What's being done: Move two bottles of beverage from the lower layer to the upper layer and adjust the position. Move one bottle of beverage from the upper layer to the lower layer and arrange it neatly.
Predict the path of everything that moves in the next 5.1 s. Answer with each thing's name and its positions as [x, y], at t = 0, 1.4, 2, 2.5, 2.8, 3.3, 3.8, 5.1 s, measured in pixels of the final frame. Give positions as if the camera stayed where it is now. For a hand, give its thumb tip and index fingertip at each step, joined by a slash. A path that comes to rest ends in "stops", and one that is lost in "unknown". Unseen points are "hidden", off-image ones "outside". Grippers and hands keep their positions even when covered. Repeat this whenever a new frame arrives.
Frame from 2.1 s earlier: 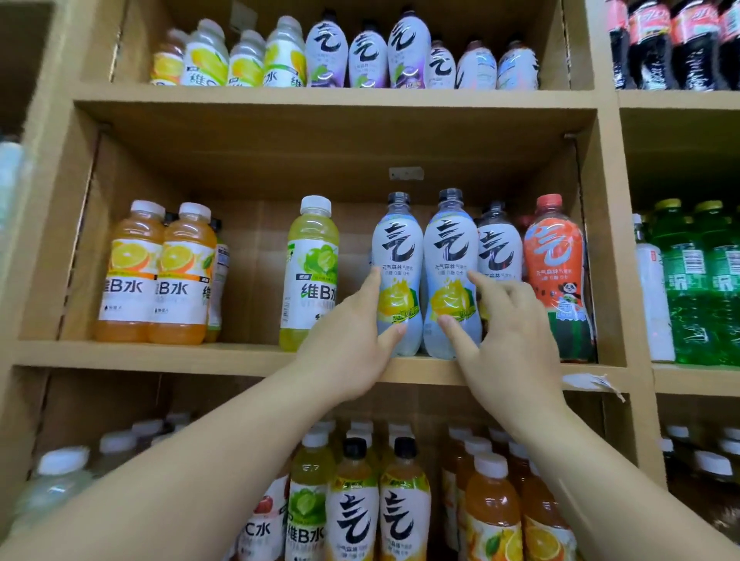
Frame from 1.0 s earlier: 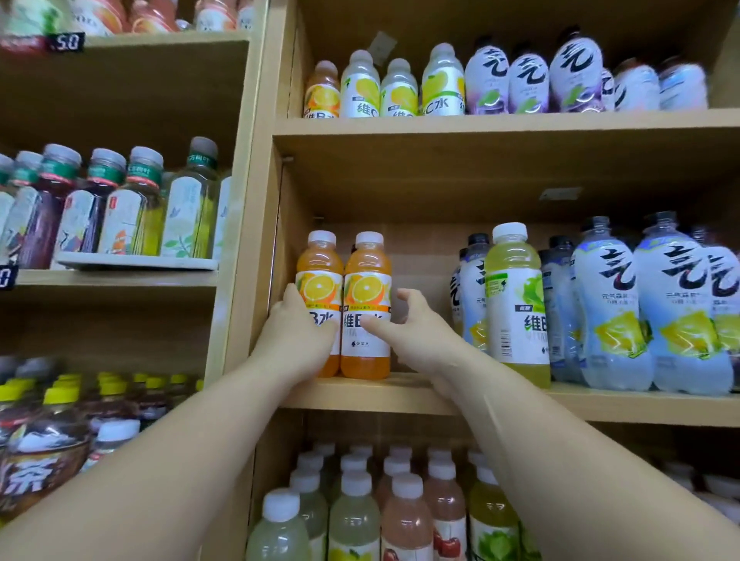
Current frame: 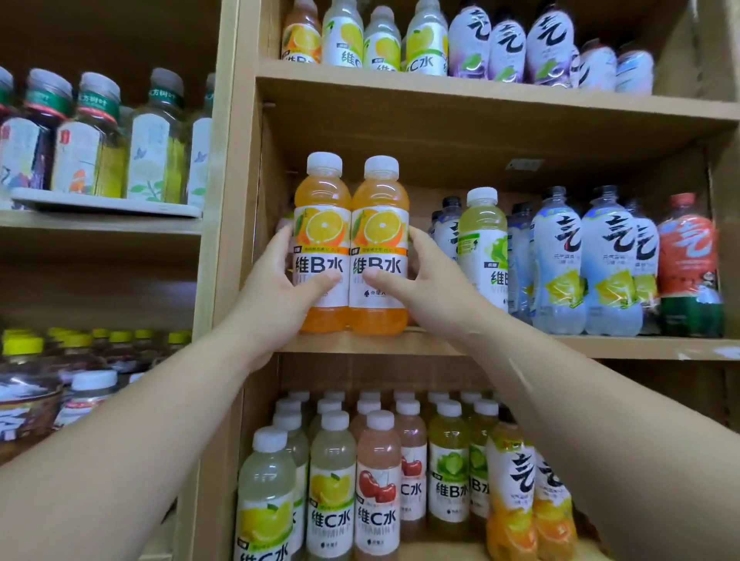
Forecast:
orange vitamin B water bottle with white cap: [321, 243] [666, 524] [642, 512] [653, 504] [659, 503] [677, 511] stops
orange vitamin B water bottle with white cap: [379, 245] [715, 526] [701, 515] [718, 509] [736, 510] outside stops
green lime vitamin B water bottle: [483, 257] [483, 257] [483, 257] [483, 257] [483, 257] [483, 257] [487, 259] [514, 416]
left hand: [338, 269]/[310, 217] outside/[643, 489] outside/[621, 512] outside/[630, 493] outside/[635, 496] [652, 485]/[625, 432] [503, 286]/[468, 258] [523, 475]/[492, 380]
right hand: [363, 270]/[382, 232] outside/[716, 480] outside outside outside outside [534, 281]/[527, 250] [528, 487]/[542, 388]

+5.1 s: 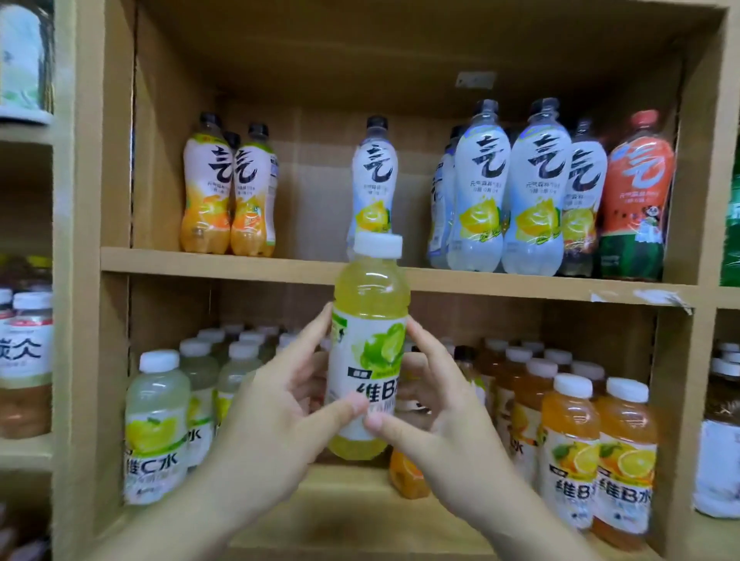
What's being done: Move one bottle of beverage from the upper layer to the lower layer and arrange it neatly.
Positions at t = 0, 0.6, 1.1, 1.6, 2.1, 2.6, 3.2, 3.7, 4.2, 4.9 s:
green lime vitamin B water bottle: [368, 347] [359, 442] [367, 418] [369, 408] stops
orange sparkling water bottle with black cap: [409, 445] [409, 445] [409, 445] [409, 445] [412, 418] [420, 426] [381, 399] [206, 147] [187, 166] [177, 164]
orange sparkling water bottle with black cap: [468, 387] [468, 387] [468, 387] [460, 414] [460, 421] [466, 425] [471, 409] [385, 226] [259, 163] [246, 174]
left hand: [363, 404]/[345, 309] [355, 482]/[338, 409] [368, 455]/[349, 391] [416, 454]/[390, 401] [438, 387]/[400, 360] [448, 439]/[417, 363] [401, 409]/[380, 332] [222, 136]/[183, 49] [205, 143]/[190, 104] [186, 229]/[174, 157]
right hand: [367, 416]/[399, 319] [373, 492]/[381, 427] [449, 455]/[484, 417] [441, 453]/[464, 426] [453, 456]/[469, 424] [454, 454]/[467, 428] [451, 451]/[465, 403] [367, 265]/[371, 248] [229, 174]/[254, 178] [228, 217]/[237, 209]

